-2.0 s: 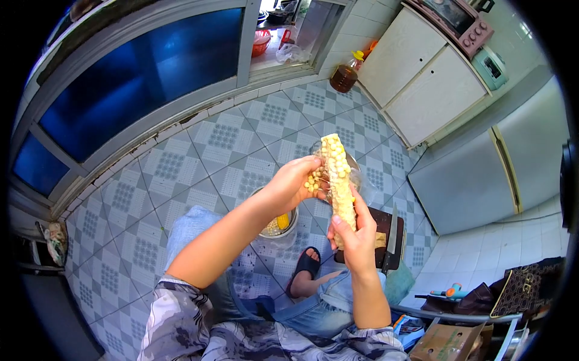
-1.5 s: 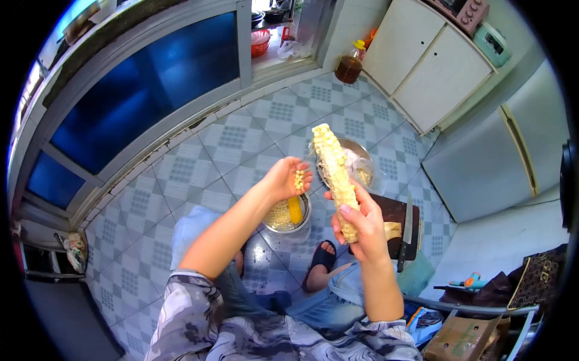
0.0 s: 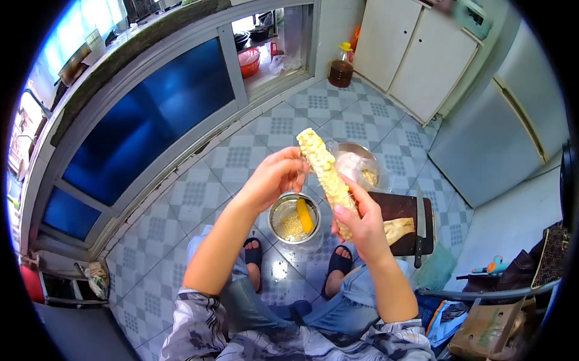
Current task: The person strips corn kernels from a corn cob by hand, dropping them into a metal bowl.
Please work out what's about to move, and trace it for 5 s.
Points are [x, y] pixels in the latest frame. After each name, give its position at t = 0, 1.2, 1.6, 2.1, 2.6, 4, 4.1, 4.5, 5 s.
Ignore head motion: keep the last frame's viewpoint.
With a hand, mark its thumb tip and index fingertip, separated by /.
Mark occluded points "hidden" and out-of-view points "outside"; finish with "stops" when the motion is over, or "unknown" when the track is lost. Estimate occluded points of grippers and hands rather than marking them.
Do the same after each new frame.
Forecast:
partly stripped pale corn cob: [327, 175] [318, 176] [316, 176] [319, 175] [313, 177] [315, 176] [317, 177] [315, 178] [312, 177]
left hand: [300, 160]/[309, 154] [303, 176]/[315, 169] [305, 171]/[316, 169] [301, 173]/[313, 169] [300, 167]/[308, 171] [295, 169]/[306, 160] [294, 165]/[303, 160] stops
right hand: [335, 207]/[338, 177] [322, 212]/[330, 174] [321, 213]/[328, 173] [322, 211]/[330, 176] [318, 213]/[324, 174] [317, 210]/[327, 175] [320, 212]/[328, 178] [320, 215]/[326, 176] [319, 213]/[325, 173]

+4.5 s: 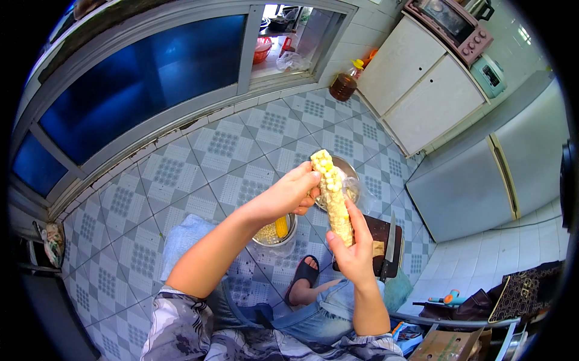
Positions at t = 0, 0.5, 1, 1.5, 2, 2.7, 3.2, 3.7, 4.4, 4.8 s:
handful of corn kernels: [308, 189] [306, 189] [306, 187] hidden hidden [307, 192] [309, 194] [311, 196] stops
left hand: [319, 175]/[326, 175] [313, 176]/[322, 175] [314, 170]/[320, 175] [309, 176]/[317, 175] [315, 176]/[323, 177] [319, 178]/[325, 178] [321, 180]/[325, 185] [320, 183]/[326, 187] [326, 188]/[329, 190] [322, 191]/[329, 191]

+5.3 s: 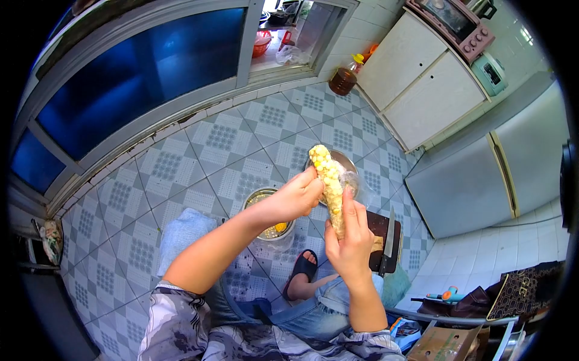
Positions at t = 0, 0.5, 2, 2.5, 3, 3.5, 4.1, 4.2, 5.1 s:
partly stripped pale corn cob: [332, 190] [334, 188] [336, 189] [337, 189] [339, 188] [338, 188] [351, 185] [352, 185] [391, 189]
left hand: [321, 183]/[332, 184] [330, 179]/[332, 186] [328, 180]/[335, 183] [322, 178]/[334, 179] [319, 180]/[331, 179] [323, 180]/[322, 190] [315, 182]/[323, 190] [311, 179]/[321, 187] [259, 202]/[263, 206]
right hand: [334, 223]/[350, 187] [339, 222]/[351, 187] [338, 223]/[351, 187] [336, 222]/[353, 186] [334, 226]/[352, 187] [335, 223]/[354, 187] [340, 220]/[360, 188] [342, 220]/[362, 189] [383, 223]/[397, 193]

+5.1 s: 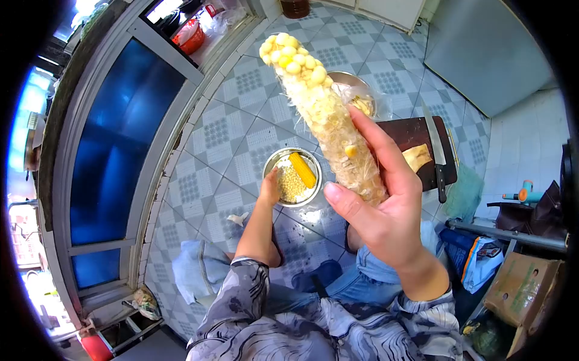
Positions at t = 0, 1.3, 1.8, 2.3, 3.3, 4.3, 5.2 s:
partly stripped pale corn cob: [326, 117] [254, 168] [250, 164] [253, 167] [254, 169] [252, 170] [255, 164]
left hand: [275, 172]/[283, 172] [214, 156]/[230, 149] [216, 158]/[223, 147] [218, 151]/[232, 148] [205, 156]/[218, 150] [216, 155]/[223, 145] [220, 162]/[225, 152]
right hand: [334, 190]/[350, 113] [288, 205]/[264, 157] [282, 202]/[256, 150] [286, 206]/[258, 158] [286, 212]/[263, 158] [289, 205]/[259, 163] [293, 203]/[262, 159]

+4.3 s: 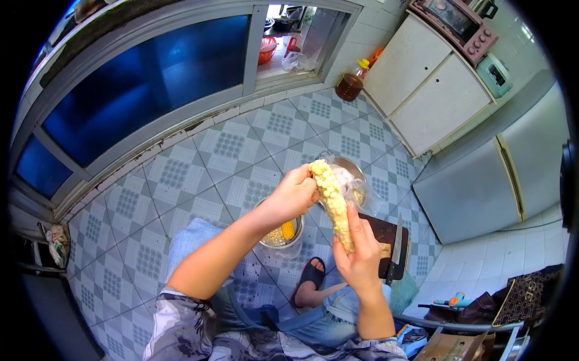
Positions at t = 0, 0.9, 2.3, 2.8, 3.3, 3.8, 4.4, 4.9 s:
left hand: [319, 180]/[327, 177] [322, 187]/[330, 183] [327, 194]/[337, 190] [331, 190]/[340, 191] [329, 186]/[334, 195] [321, 198]/[327, 199] [328, 196]/[332, 195] [321, 198]/[322, 197]
right hand: [339, 238]/[352, 203] [342, 238]/[356, 202] [350, 237]/[357, 202] [347, 235]/[362, 201] [352, 234]/[359, 205] [346, 241]/[356, 204] stops

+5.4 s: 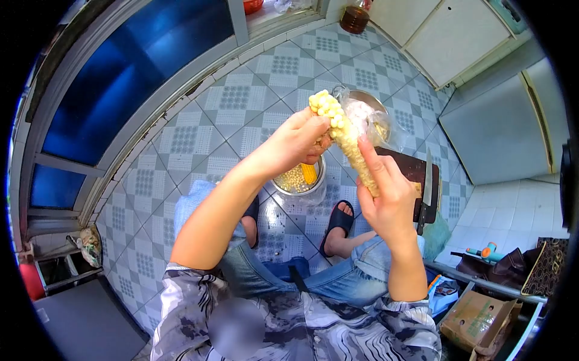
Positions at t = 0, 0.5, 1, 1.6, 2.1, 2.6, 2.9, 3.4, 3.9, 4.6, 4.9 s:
partly stripped pale corn cob: [346, 140] [349, 138] [348, 138] [385, 134] [421, 150] [413, 154] [406, 150] [395, 145] [385, 149] [370, 154] [358, 149]
handful of corn kernels: [317, 138] [318, 135] [319, 138] [303, 143] hidden hidden hidden hidden hidden hidden hidden
left hand: [332, 119]/[335, 129] [328, 115]/[335, 122] [324, 127]/[336, 123] [303, 124]/[315, 131] [298, 149]/[302, 151] [285, 213]/[280, 217] [278, 257]/[275, 256] [293, 224]/[288, 229] [319, 143]/[321, 152] [345, 121]/[356, 128] [326, 124]/[340, 122]
right hand: [368, 184]/[363, 138] [370, 183]/[368, 138] [368, 184]/[366, 138] [383, 184]/[396, 139] [415, 193]/[432, 157] [404, 191]/[425, 156] [398, 185]/[418, 151] [392, 180]/[408, 148] [383, 186]/[399, 153] [370, 192]/[385, 150] [366, 186]/[377, 146]

